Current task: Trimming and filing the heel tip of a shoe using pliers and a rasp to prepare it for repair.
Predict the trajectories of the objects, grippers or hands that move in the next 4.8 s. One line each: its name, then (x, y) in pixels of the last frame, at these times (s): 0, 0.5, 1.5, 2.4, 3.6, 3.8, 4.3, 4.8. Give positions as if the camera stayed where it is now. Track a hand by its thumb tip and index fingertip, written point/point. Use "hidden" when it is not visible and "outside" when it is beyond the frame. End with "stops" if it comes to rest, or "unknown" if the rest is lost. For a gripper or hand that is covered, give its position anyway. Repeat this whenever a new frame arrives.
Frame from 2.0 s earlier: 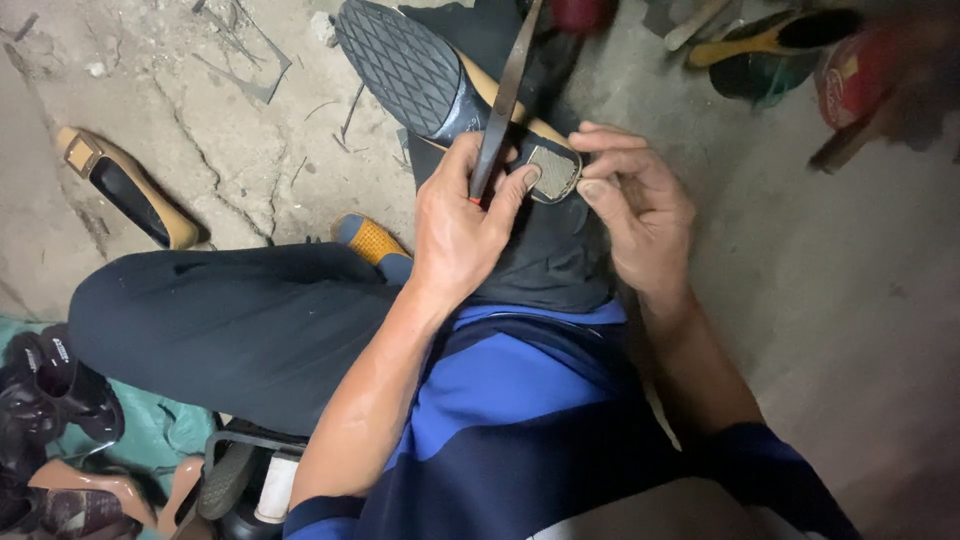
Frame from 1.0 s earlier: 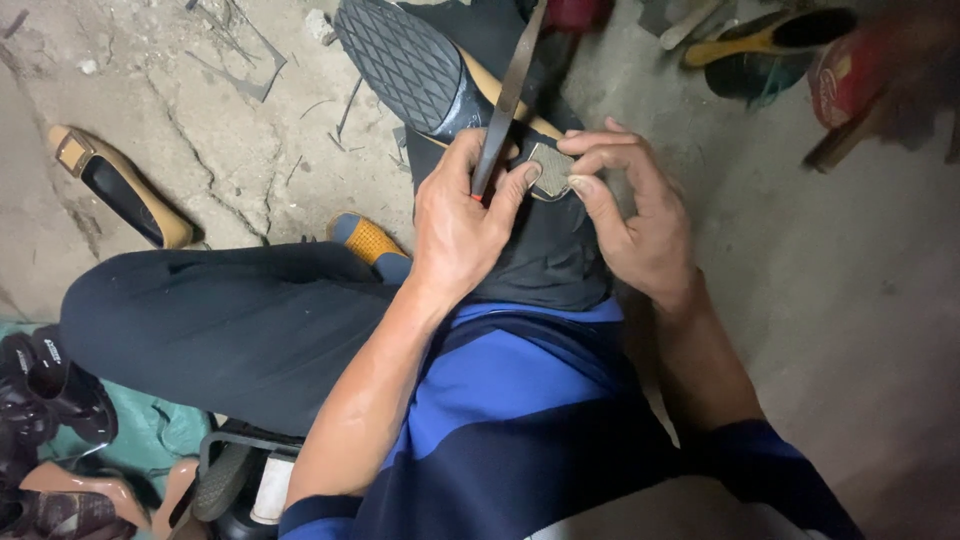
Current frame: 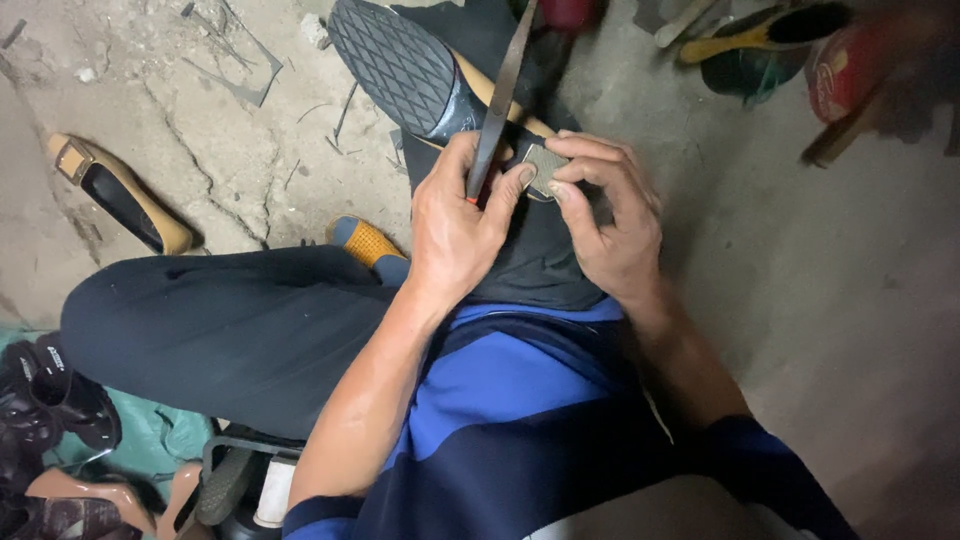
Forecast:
tan block-heeled shoe: (449, 100) (454, 101) (411, 118) (388, 108) (403, 110) (389, 96) (397, 113) (403, 112)
red-handled cobbler's pliers: (499, 102) (502, 104) (477, 189) (452, 192) (471, 242) (452, 203) (469, 201) (471, 204)
left hand: (533, 165)/(506, 154) (535, 173)/(503, 144) (457, 252)/(468, 201) (445, 258)/(444, 213) (448, 282)/(462, 250) (447, 280)/(450, 237) (454, 272)/(452, 232) (454, 272)/(454, 224)
right hand: (558, 176)/(555, 174) (555, 176)/(556, 173) (494, 161)/(496, 162) (489, 161)/(492, 162) (476, 173)/(496, 108) (486, 174)/(491, 111) (478, 187)/(527, 84) (483, 191)/(525, 88)

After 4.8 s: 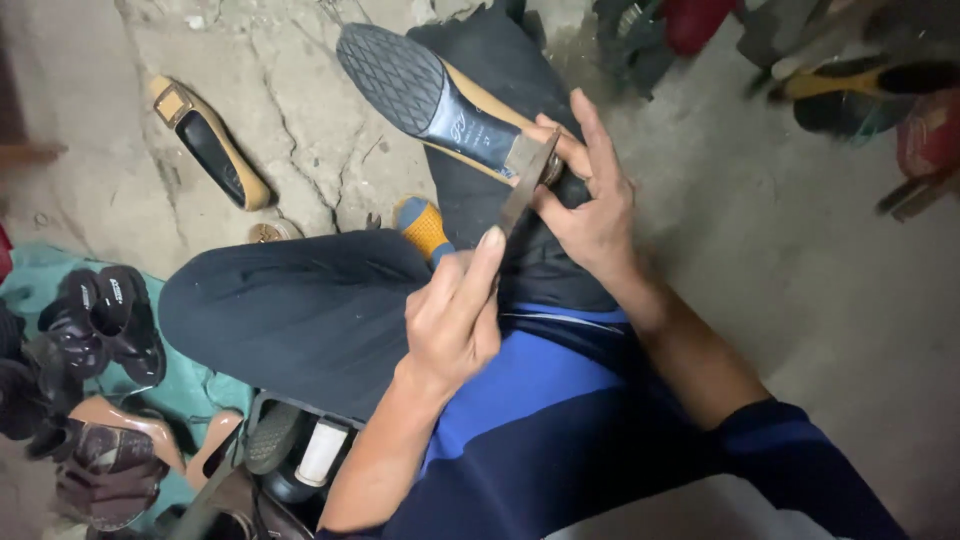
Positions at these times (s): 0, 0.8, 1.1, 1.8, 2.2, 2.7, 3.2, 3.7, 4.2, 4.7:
tan block-heeled shoe: (453, 111) (453, 120) (454, 121) (449, 120) (454, 130) (450, 117) (457, 107) (448, 107) (449, 120) (423, 132)
red-handled cobbler's pliers: (513, 213) (526, 296) (509, 217) (511, 206) (512, 234) (511, 211) (495, 206) (513, 211) (370, 254) (403, 304)
left hand: (489, 277)/(496, 233) (511, 315)/(524, 297) (488, 275)/(507, 227) (485, 265)/(498, 220) (476, 280)/(487, 235) (484, 291)/(492, 243) (477, 291)/(481, 249) (488, 281)/(495, 234) (395, 295)/(336, 256) (421, 331)/(414, 378)
right hand: (522, 196)/(579, 99) (517, 196)/(577, 100) (515, 195)/(576, 99) (523, 195)/(579, 99) (525, 199)/(578, 106) (524, 199)/(581, 104) (525, 196)/(587, 104) (525, 199)/(581, 109) (510, 193)/(546, 126) (466, 200)/(490, 144)

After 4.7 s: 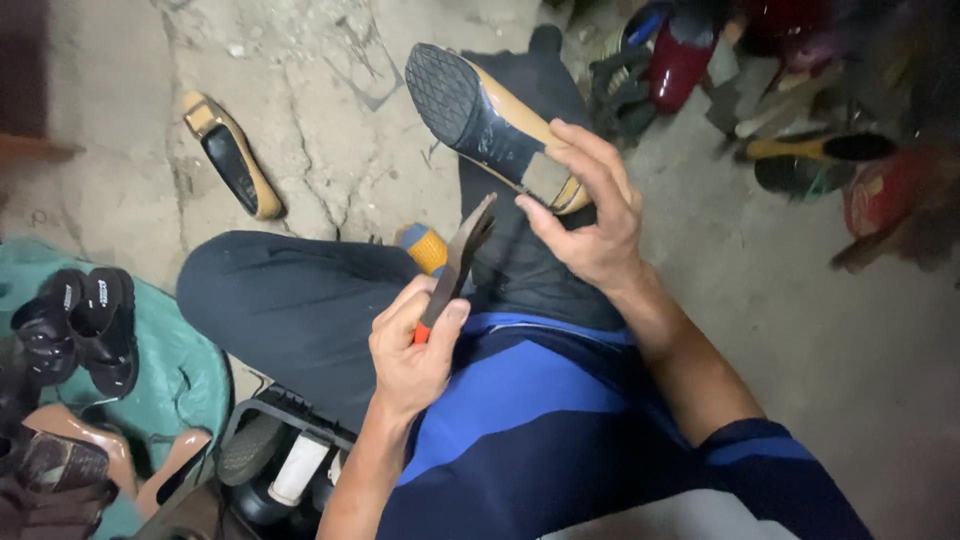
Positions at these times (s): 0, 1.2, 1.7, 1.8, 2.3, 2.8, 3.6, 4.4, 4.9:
tan block-heeled shoe: (497, 131) (324, 146) (373, 214) (415, 253) (515, 299) (514, 279) (523, 244) (480, 235) (482, 226)
red-handled cobbler's pliers: (456, 267) (368, 303) (347, 315) (338, 321) (378, 345) (435, 360) (464, 348) (468, 344) (466, 336)
left hand: (469, 292)/(451, 338) (341, 322)/(329, 307) (339, 349)/(336, 346) (329, 363)/(319, 347) (371, 406)/(391, 407) (402, 429)/(443, 442) (433, 415)/(464, 444) (443, 405)/(462, 445) (445, 403)/(463, 442)
right hand: (517, 196)/(552, 147) (369, 253)/(399, 193) (426, 274)/(447, 184) (461, 285)/(460, 183) (512, 217)/(429, 144) (526, 265)/(451, 190) (534, 283)/(504, 161) (521, 280)/(504, 162) (520, 266)/(512, 162)

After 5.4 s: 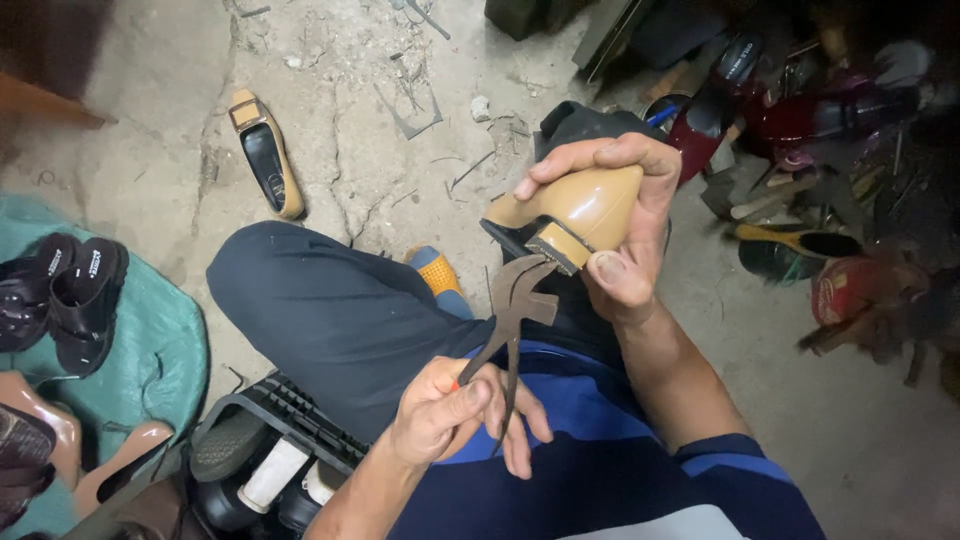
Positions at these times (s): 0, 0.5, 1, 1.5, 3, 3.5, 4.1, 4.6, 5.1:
tan block-heeled shoe: (570, 214) (548, 228) (564, 209) (570, 206) (576, 198) (559, 210) (623, 182) (645, 246) (659, 245)
red-handled cobbler's pliers: (507, 324) (517, 317) (504, 315) (503, 316) (520, 290) (514, 285) (83, 290) (232, 336) (253, 325)
left hand: (482, 381)/(494, 423) (489, 364)/(479, 398) (478, 377)/(495, 392) (482, 379)/(484, 409) (487, 371)/(485, 397) (490, 354)/(481, 390) (312, 318)/(325, 306) (301, 315)/(297, 326) (360, 289)/(354, 279)
right hand: (588, 253)/(612, 160) (582, 196)/(559, 156) (585, 192)/(580, 145) (585, 205)/(592, 152) (588, 196)/(601, 152) (580, 184)/(565, 151) (681, 133)/(652, 100) (689, 232)/(723, 206) (745, 242)/(721, 223)

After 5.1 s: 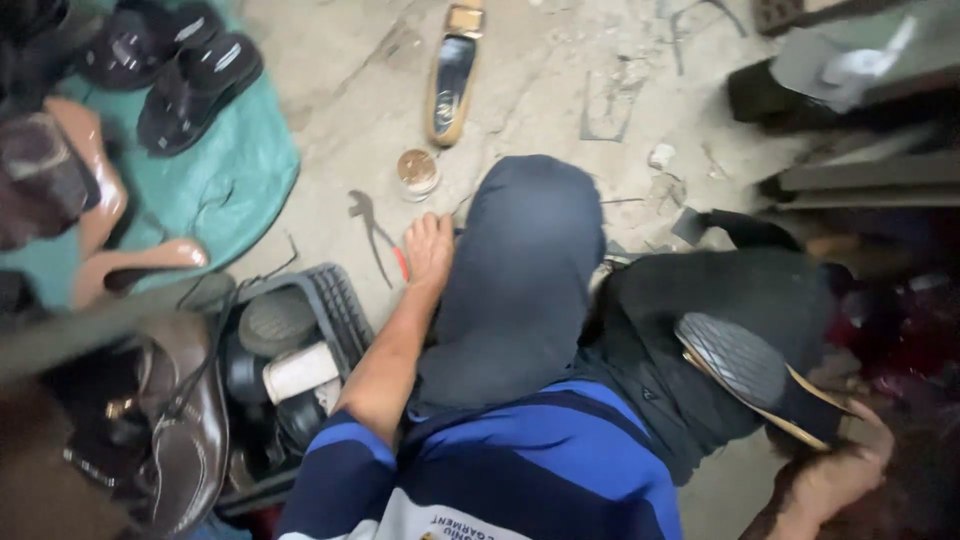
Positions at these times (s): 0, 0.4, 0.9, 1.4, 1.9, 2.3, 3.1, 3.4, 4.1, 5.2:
tan block-heeled shoe: (773, 384) (743, 369) (775, 287) (633, 197) (631, 189) (665, 213) (696, 259) (678, 276) (710, 242) (671, 472)
blue-handled cutting pliers: (454, 231) (446, 212) (432, 179) (473, 243) (506, 213) (513, 320) (687, 367) (680, 362) (672, 345) (670, 379)
left hand: (446, 234)/(447, 222) (442, 227)/(439, 222) (425, 198)/(427, 180) (434, 257)/(449, 234) (507, 231)/(493, 204) (531, 369)/(497, 357) (624, 340)/(642, 329) (619, 334)/(614, 336) (619, 355)/(629, 326) (604, 398)/(640, 368)
right hand: (871, 438)/(844, 403) (743, 431)/(813, 388) (776, 356)/(842, 328) (640, 278)/(713, 230) (607, 272)/(702, 221) (641, 289)/(750, 246) (674, 342)/(796, 284) (672, 354)/(768, 282) (680, 314)/(802, 270) (735, 486)/(711, 378)

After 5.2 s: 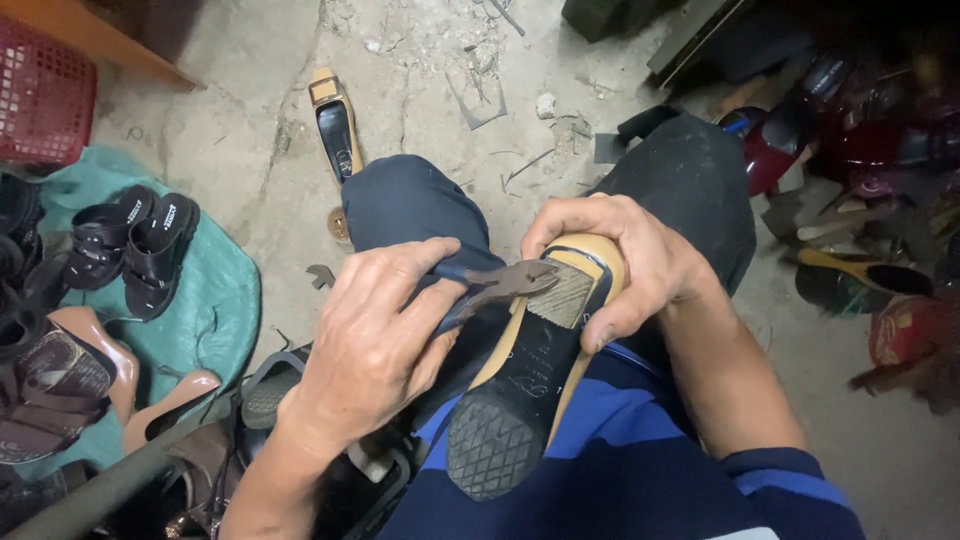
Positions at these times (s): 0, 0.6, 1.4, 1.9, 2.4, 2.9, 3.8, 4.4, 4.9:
tan block-heeled shoe: (537, 364) (566, 379) (495, 323) (411, 196) (374, 171) stops
blue-handled cutting pliers: (483, 285) (486, 274) (404, 200) (219, 273) (342, 315) (399, 275) (399, 279) (323, 269) (360, 263)
left hand: (455, 330)/(458, 289) (458, 264)/(445, 280) (410, 202)/(391, 196) (244, 257)/(257, 259) (368, 303)/(362, 295) (398, 310)/(379, 275) (398, 301)/(379, 308) (340, 272)/(344, 290) (355, 276)/(354, 286)
right hand: (596, 350)/(537, 269) (610, 307)/(528, 264) (579, 302)/(522, 212) (446, 265)/(477, 174) (411, 237)/(427, 166) (399, 241)/(409, 167) (394, 236)/(403, 172) (400, 245)/(407, 177) (419, 235)/(420, 182)

